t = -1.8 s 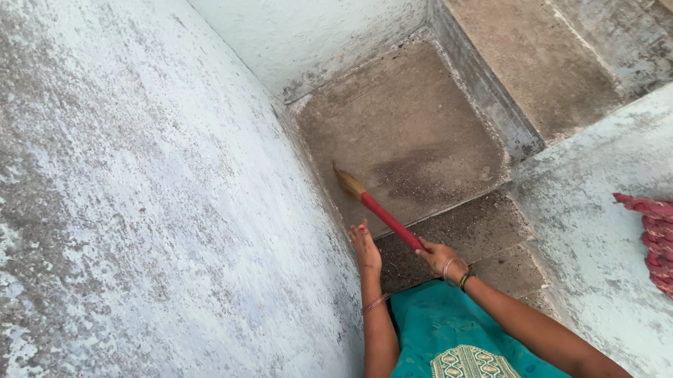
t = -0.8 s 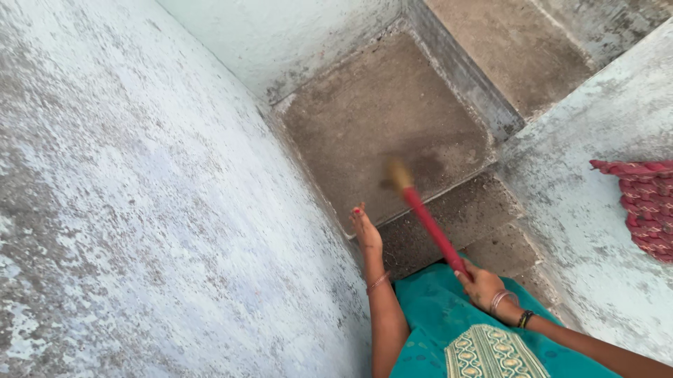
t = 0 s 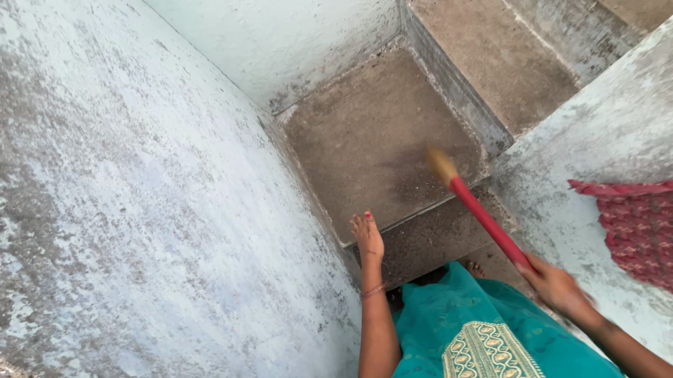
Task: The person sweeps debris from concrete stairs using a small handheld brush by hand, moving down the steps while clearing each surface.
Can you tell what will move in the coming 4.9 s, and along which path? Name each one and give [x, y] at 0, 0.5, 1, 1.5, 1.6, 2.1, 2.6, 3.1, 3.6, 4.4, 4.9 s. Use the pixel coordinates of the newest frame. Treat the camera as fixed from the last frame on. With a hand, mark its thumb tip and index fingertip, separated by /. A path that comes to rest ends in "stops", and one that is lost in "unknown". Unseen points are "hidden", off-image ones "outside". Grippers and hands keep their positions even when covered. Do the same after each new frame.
small straw broom with red handle: [480, 211] [485, 184] [452, 170] [492, 224] [476, 183] [462, 149] [493, 158] [495, 267] [505, 209] [514, 247] [504, 250]
left hand: [369, 213]/[365, 209] [394, 219]/[390, 212] [397, 223]/[391, 215] [390, 221]/[385, 212] [393, 220]/[388, 212] [403, 222]/[397, 213] [402, 222]/[395, 214] [402, 225]/[396, 216] [405, 224]/[398, 216] [411, 225]/[407, 216] [416, 232]/[410, 222]
right hand: [519, 267]/[522, 253] [492, 204]/[485, 223] [461, 208]/[459, 206] [512, 268]/[509, 274] [500, 239]/[502, 234] [490, 183]/[487, 161] [534, 210]/[533, 189] [603, 314]/[563, 287] [569, 260]/[558, 242] [574, 296]/[566, 274] [561, 312]/[561, 289]

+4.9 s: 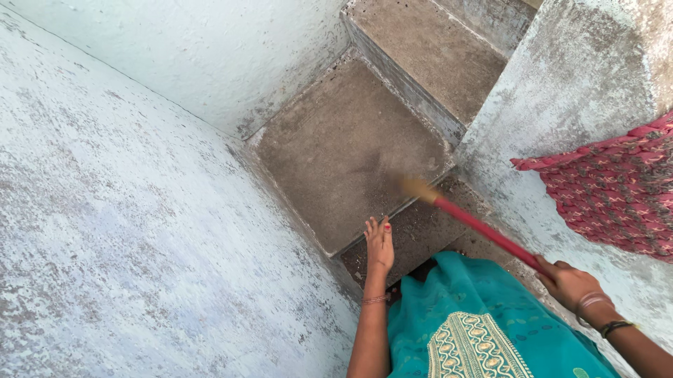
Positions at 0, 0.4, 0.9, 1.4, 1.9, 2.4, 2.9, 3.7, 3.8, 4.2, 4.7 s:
small straw broom with red handle: [478, 226] [461, 199] [455, 239] [439, 146] [405, 96] [379, 112] [369, 178] [291, 108] [289, 130] [285, 111] [365, 159]
left hand: [388, 224]/[384, 215] [386, 227]/[382, 218] [377, 228]/[373, 220] [368, 229]/[364, 222] [374, 229]/[369, 226] [374, 234]/[367, 232] [373, 241]/[366, 243] [376, 239]/[371, 241] [374, 240]/[370, 242] [369, 246]/[366, 246] [369, 253]/[366, 252]
right hand: [538, 275]/[535, 254] [496, 245]/[501, 227] [527, 257]/[509, 239] [482, 175]/[481, 161] [443, 127]/[440, 114] [436, 122]/[448, 122] [423, 166]/[417, 159] [324, 107]/[323, 102] [325, 115]/[318, 110] [317, 104]/[315, 100] [381, 106]/[369, 109]

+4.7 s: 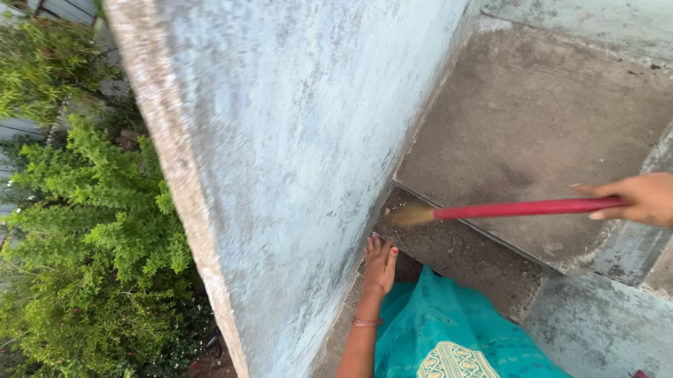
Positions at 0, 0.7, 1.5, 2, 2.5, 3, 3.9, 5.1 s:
small straw broom with red handle: [505, 209] [454, 265] [472, 157] [458, 204] [509, 293] [519, 279] [466, 291] [554, 300]
left hand: [395, 249]/[391, 239] [378, 263]/[371, 248] [342, 262]/[323, 238] [325, 286]/[317, 267] [314, 298]/[318, 283] [341, 298]/[345, 282] [342, 291]/[347, 275] [399, 304]/[401, 287]
right hand: [599, 216]/[584, 197] [540, 261]/[506, 247] [518, 182]/[521, 181] [481, 254]/[489, 250] [517, 365]/[536, 360] [499, 331]/[513, 326] [455, 351]/[472, 337] [506, 341]/[534, 340]

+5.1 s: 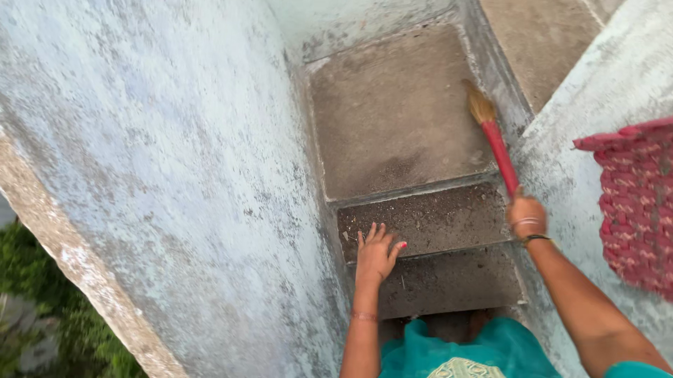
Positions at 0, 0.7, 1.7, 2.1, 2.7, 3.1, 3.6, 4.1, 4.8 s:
small straw broom with red handle: [496, 143] [455, 77] [391, 137] [475, 110] [424, 132] [409, 65] [374, 81] [399, 111] [420, 225]
left hand: [403, 245]/[395, 236] [397, 261]/[388, 256] [398, 262]/[389, 258] [390, 266]/[381, 261] [390, 262]/[381, 257] [387, 259]/[377, 255] [385, 255]/[377, 254] [382, 261]/[375, 257] [390, 276]/[380, 272]
right hand: [510, 204]/[523, 183] [471, 120]/[478, 107] [441, 148]/[458, 162] [513, 170]/[524, 154] [488, 189]/[488, 168] [411, 81]/[417, 74] [401, 112]/[404, 99] [453, 142]/[447, 125] [493, 250]/[473, 227]

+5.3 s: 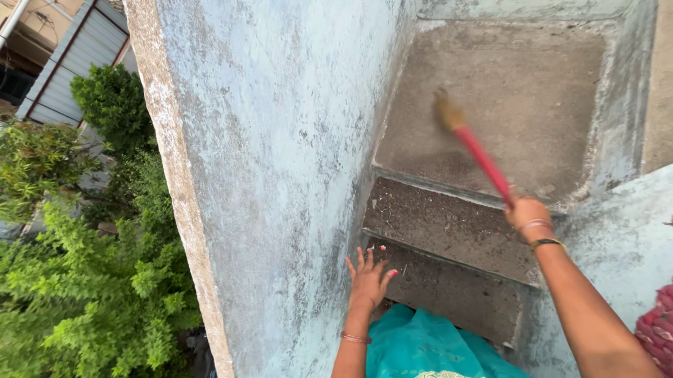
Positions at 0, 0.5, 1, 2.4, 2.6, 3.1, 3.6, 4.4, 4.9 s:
small straw broom with red handle: [476, 152] [497, 197] [467, 250] [499, 292] [424, 242] [483, 285] [405, 245] [457, 255] [408, 203]
left hand: [395, 272]/[386, 262] [394, 268]/[384, 259] [384, 265]/[378, 256] [388, 269]/[383, 260] [386, 268]/[382, 257] [369, 263]/[366, 251] [366, 248]/[364, 234] [361, 242]/[360, 230] [394, 237]/[392, 223]
right hand: [505, 208]/[510, 190] [541, 264]/[541, 237] [538, 323]/[528, 294] [553, 376]/[563, 349] [447, 320]/[450, 309] [489, 340]/[484, 351] [419, 295]/[420, 289] [452, 292]/[450, 294] [418, 250]/[421, 247]

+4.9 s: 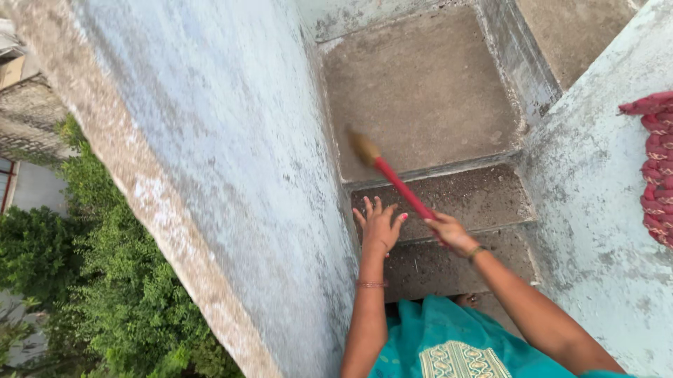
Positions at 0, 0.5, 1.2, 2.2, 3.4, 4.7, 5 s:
small straw broom with red handle: [397, 183] [392, 175] [376, 139] [435, 92] [424, 59] [476, 176] [481, 185]
left hand: [405, 216]/[395, 205] [406, 204]/[396, 195] [379, 192]/[371, 184] [358, 178]/[357, 172] [359, 178]/[358, 174] [395, 187]/[394, 181] [408, 193]/[407, 186]
right hand: [428, 219]/[427, 215] [425, 227]/[426, 213] [394, 175]/[397, 168] [432, 124]/[433, 127] [421, 82]/[422, 87] [453, 215]/[453, 216] [466, 210]/[457, 217]

